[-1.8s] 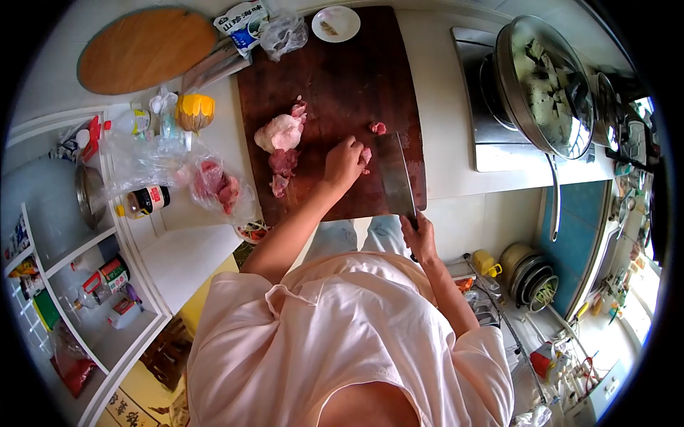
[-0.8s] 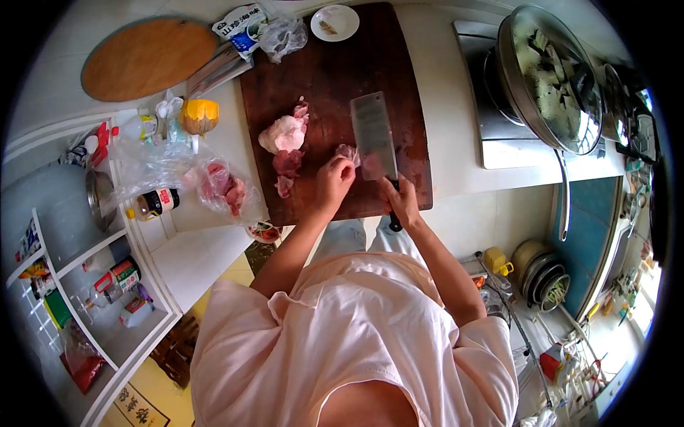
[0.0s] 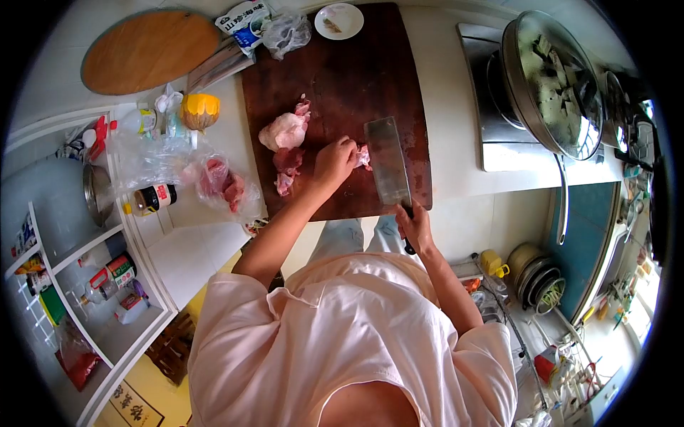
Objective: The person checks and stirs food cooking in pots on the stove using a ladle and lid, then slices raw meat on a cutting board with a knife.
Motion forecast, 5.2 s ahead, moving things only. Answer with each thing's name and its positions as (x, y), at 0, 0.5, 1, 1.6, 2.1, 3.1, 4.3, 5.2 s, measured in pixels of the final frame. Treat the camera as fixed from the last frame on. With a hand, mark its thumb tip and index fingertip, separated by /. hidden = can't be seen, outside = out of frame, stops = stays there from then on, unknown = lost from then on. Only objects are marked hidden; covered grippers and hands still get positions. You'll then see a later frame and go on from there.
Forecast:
steel cleaver with black handle: (389, 169) (397, 167) (381, 174) (374, 172) (366, 137) (372, 173) (359, 193) (310, 263)
medium chunk of pink raw meat: (362, 157) (364, 155) (354, 159) (351, 157) (340, 155) stops
left hand: (355, 153)/(352, 152) (359, 156)/(359, 149) (352, 153)/(348, 155) (349, 155)/(346, 154) (332, 165)/(329, 163) (230, 244)/(222, 248) (212, 226)/(209, 221) (209, 258)/(209, 257)
right hand: (396, 206)/(399, 211) (401, 205)/(402, 207) (390, 209)/(394, 215) (383, 204)/(386, 213) (370, 174)/(369, 175) (382, 210)/(386, 216) (369, 231)/(373, 236) (332, 273)/(328, 266)

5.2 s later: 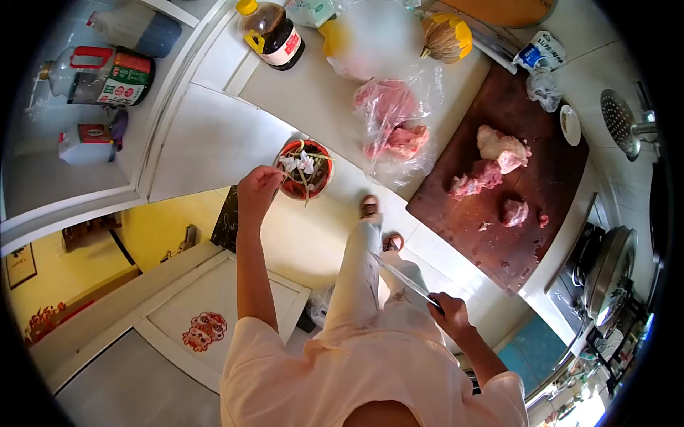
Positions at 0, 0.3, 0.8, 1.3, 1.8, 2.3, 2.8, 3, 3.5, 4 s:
steel cleaver with black handle: (406, 281) (394, 261) (393, 267) (529, 298) (556, 261) (545, 251) (535, 240) (541, 220) (536, 252) (537, 253)
small piece of red raw meat: (544, 221) (544, 221) (544, 221) (544, 221) (546, 224) (545, 240) (533, 240) (535, 243) (532, 239) (540, 238)
left hand: (279, 175)/(279, 175) (298, 161)/(296, 159) (319, 202)/(316, 197) (510, 241)/(531, 221) (548, 231)/(549, 229) (542, 249)/(548, 243) (530, 245)/(535, 242) (534, 245)/(537, 241) (530, 244)/(535, 240) (538, 244)/(545, 239)
right hand: (429, 307)/(432, 298) (412, 283)/(414, 274) (404, 296)/(407, 290) (503, 329)/(500, 333) (545, 293)/(545, 298) (539, 284)/(540, 283) (529, 275)/(532, 274) (535, 254)/(540, 249) (528, 287)/(532, 285) (530, 290)/(534, 288)

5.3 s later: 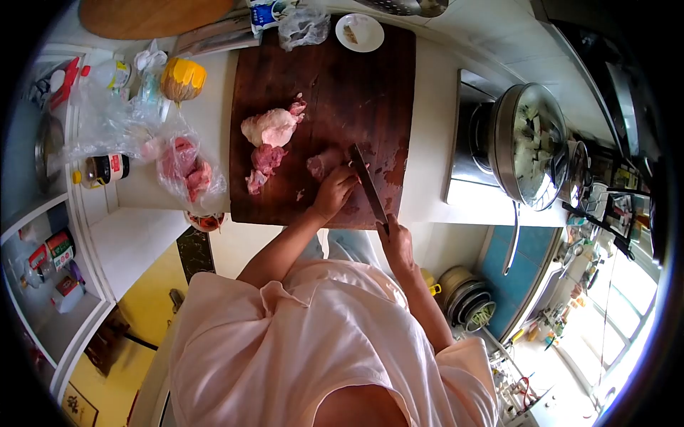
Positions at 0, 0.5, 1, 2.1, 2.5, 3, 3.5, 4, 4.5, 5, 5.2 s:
steel cleaver with black handle: (370, 188) (369, 154) (365, 176) (367, 189) (370, 188) (357, 182) (346, 180) (348, 150) (341, 183) (324, 196) (319, 200)
medium chunk of pink raw meat: (324, 163) (326, 164) (344, 176) (337, 177) (339, 179) (337, 182) (334, 186) (329, 189) (323, 185) (299, 188) (298, 193)
left hand: (353, 184)/(359, 178) (337, 189)/(343, 175) (339, 186)/(341, 169) (336, 164)/(334, 163) (337, 166)/(336, 168) (330, 163)/(335, 165) (322, 164)/(327, 169) (309, 174)/(311, 179) (314, 178)/(308, 174) (299, 182)/(298, 185) (297, 185)/(294, 187)
right hand: (379, 226)/(387, 218) (374, 196)/(379, 192) (372, 212)/(379, 206) (368, 228)/(368, 229) (373, 227)/(375, 227) (361, 222)/(361, 223) (356, 220)/(359, 214) (355, 191)/(356, 184) (361, 223)/(366, 219) (350, 230)/(354, 222) (346, 228)/(347, 217)

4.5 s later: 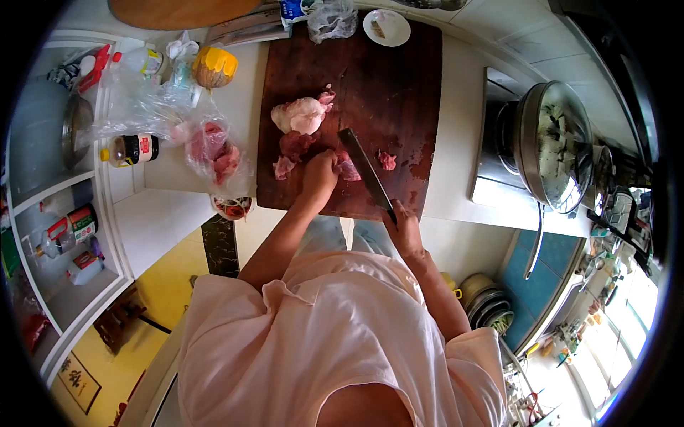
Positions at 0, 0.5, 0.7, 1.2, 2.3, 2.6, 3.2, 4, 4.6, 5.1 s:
steel cleaver with black handle: (367, 172) (349, 183) (344, 187) (333, 183) (333, 161) (354, 154) (363, 192) (336, 198) (336, 200) (316, 192)
medium chunk of pink raw meat: (347, 167) (328, 169) (333, 170) (342, 160) stops
left hand: (340, 167)/(334, 162) (326, 171)/(325, 173) (324, 173)/(321, 175) (312, 185)/(313, 182) (317, 212)/(315, 206) (324, 193)/(322, 180) (317, 194)/(305, 170) (312, 197)/(308, 183) (304, 189)/(301, 182) (304, 191)/(301, 185)
right hand: (385, 212)/(390, 209) (373, 219)/(378, 211) (370, 217)/(371, 206) (366, 205)/(367, 195) (375, 169)/(370, 160) (389, 181)/(388, 171) (390, 219)/(392, 212) (369, 228)/(372, 220) (366, 232)/(368, 222) (343, 215)/(348, 210)

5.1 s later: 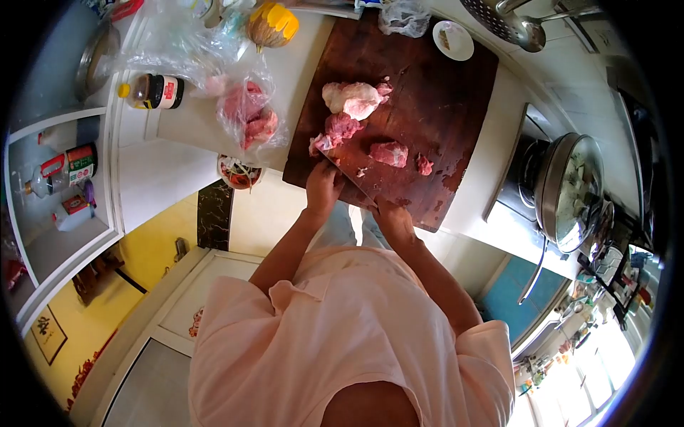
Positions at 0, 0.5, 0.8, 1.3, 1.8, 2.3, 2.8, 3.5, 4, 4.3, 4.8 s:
steel cleaver with black handle: (351, 179) (403, 215) (403, 212) (396, 204) (351, 211) (377, 221) (417, 209) (422, 196) (414, 167) (414, 164) (417, 190)
medium chunk of pink raw meat: (389, 154) (389, 154) (389, 154) (389, 154) (389, 154) (389, 154) (397, 156) (411, 169) stops
left hand: (339, 176)/(338, 169) (360, 178)/(362, 170) (357, 175)/(359, 169) (221, 185)/(220, 184) (209, 168)/(210, 170) (235, 181)/(233, 181) (391, 164)/(399, 158) (410, 182)/(422, 177) (402, 178)/(416, 171) (406, 178)/(418, 173) (403, 176)/(414, 168)
right hand: (373, 209)/(379, 205) (419, 252)/(424, 247) (420, 247)/(425, 243) (411, 241)/(417, 241) (357, 250)/(364, 253) (367, 260)/(372, 267) (399, 245)/(401, 251) (426, 232)/(433, 228) (417, 206)/(423, 203) (417, 205)/(423, 200) (420, 229)/(426, 225)

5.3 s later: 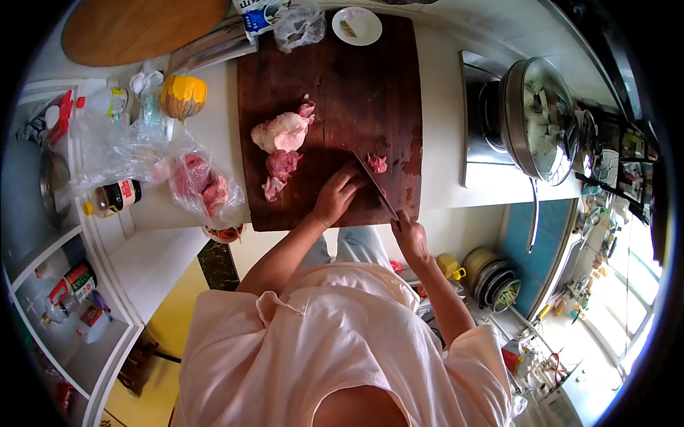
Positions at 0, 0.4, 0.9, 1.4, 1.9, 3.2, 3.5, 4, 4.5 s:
steel cleaver with black handle: (376, 186) (371, 187) (376, 190) (344, 158) (376, 174) (369, 202) (378, 164) (380, 191) (348, 148)
medium chunk of pink raw meat: (358, 171) (355, 172) (355, 175) (354, 182) (357, 182) (303, 168) (360, 168) stops
left hand: (355, 189)/(364, 179) (354, 188)/(363, 177) (353, 189)/(359, 178) (354, 190)/(357, 180) (355, 191)/(356, 184) (302, 169)/(295, 161) (357, 187)/(367, 175) stops
right hand: (392, 222)/(396, 212) (387, 222)/(391, 213) (394, 226)/(399, 221) (368, 196)/(372, 190) (389, 209)/(396, 207) (410, 225)/(413, 220) (399, 199)/(403, 194) (402, 228)/(406, 222) (371, 186)/(375, 173)

